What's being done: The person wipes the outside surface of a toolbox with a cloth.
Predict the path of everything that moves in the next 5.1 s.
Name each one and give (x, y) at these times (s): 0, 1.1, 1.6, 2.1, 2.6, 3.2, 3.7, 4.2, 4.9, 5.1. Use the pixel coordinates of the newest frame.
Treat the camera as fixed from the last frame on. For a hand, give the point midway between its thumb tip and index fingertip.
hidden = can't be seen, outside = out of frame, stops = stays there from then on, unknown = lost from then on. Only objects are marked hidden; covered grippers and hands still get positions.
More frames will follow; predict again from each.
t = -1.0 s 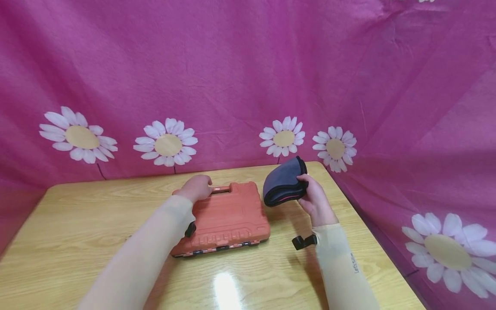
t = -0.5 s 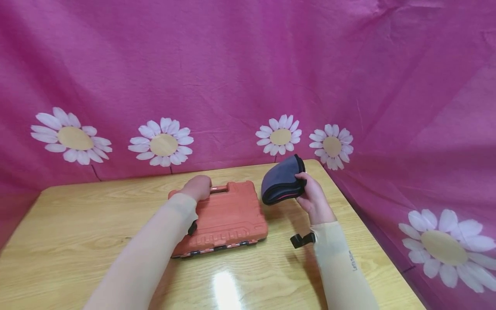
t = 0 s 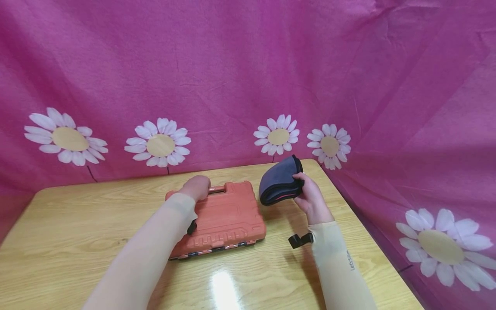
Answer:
black and orange toolbox: (216, 219) (213, 196) (209, 183) (210, 183) (210, 183) (210, 182) (207, 181) (210, 190) (214, 209) (214, 212)
left hand: (210, 191) (212, 161) (210, 155) (212, 159) (221, 163) (222, 162) (220, 169) (225, 190) (229, 228) (229, 232)

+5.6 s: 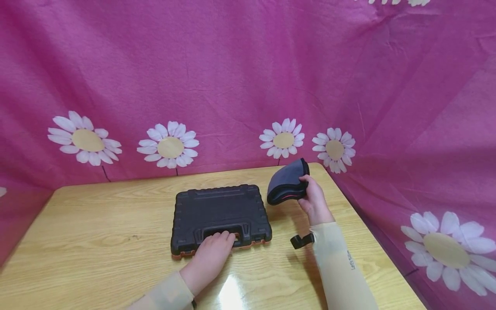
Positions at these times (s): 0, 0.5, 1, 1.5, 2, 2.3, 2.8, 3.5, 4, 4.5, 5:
folded blue-gray cloth: (288, 183) (287, 183) (286, 183) (272, 182) (240, 182) (217, 186) (206, 196) (201, 204) (202, 212) (203, 223) (204, 234)
left hand: (234, 239) (237, 241) (209, 216) (177, 208) (180, 211) stops
right hand: (301, 175) (300, 175) (300, 174) (281, 174) (247, 173) (220, 182) (197, 198) (192, 213) (194, 223) (195, 238) (198, 254)

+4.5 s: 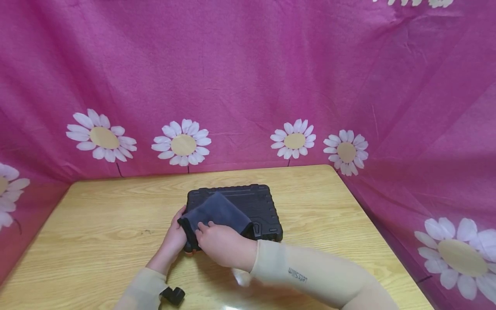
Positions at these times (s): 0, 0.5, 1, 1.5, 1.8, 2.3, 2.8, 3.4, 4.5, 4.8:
folded blue-gray cloth: (215, 220) (215, 231) (217, 226) (219, 217) (219, 213) (225, 201) (227, 195) (230, 189) (233, 201) (234, 209)
right hand: (207, 235) (209, 251) (206, 239) (209, 223) (211, 218) (215, 205) (219, 197) (223, 190) (226, 207) (225, 218)

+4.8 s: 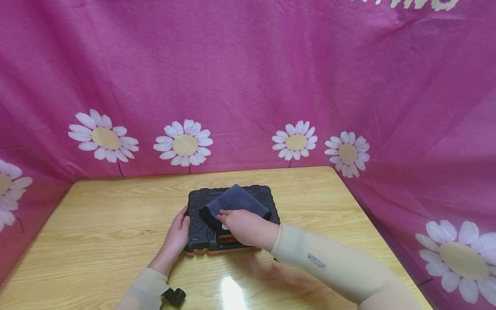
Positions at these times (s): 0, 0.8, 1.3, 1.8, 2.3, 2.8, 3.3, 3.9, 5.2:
folded blue-gray cloth: (235, 210) (236, 220) (238, 214) (244, 201) (251, 191) (253, 189) (253, 190) (255, 201) (260, 227)
right hand: (226, 219) (228, 230) (231, 220) (235, 203) (240, 190) (242, 186) (244, 188) (247, 206) (256, 237)

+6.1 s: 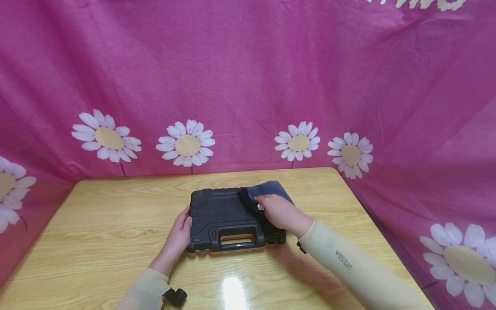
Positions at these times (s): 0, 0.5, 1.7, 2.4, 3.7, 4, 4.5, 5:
folded blue-gray cloth: (267, 202) (263, 194) (287, 193) (302, 202) (305, 218) stops
right hand: (261, 201) (260, 188) (286, 182) (303, 190) (294, 214) (291, 216) (290, 221) (290, 223)

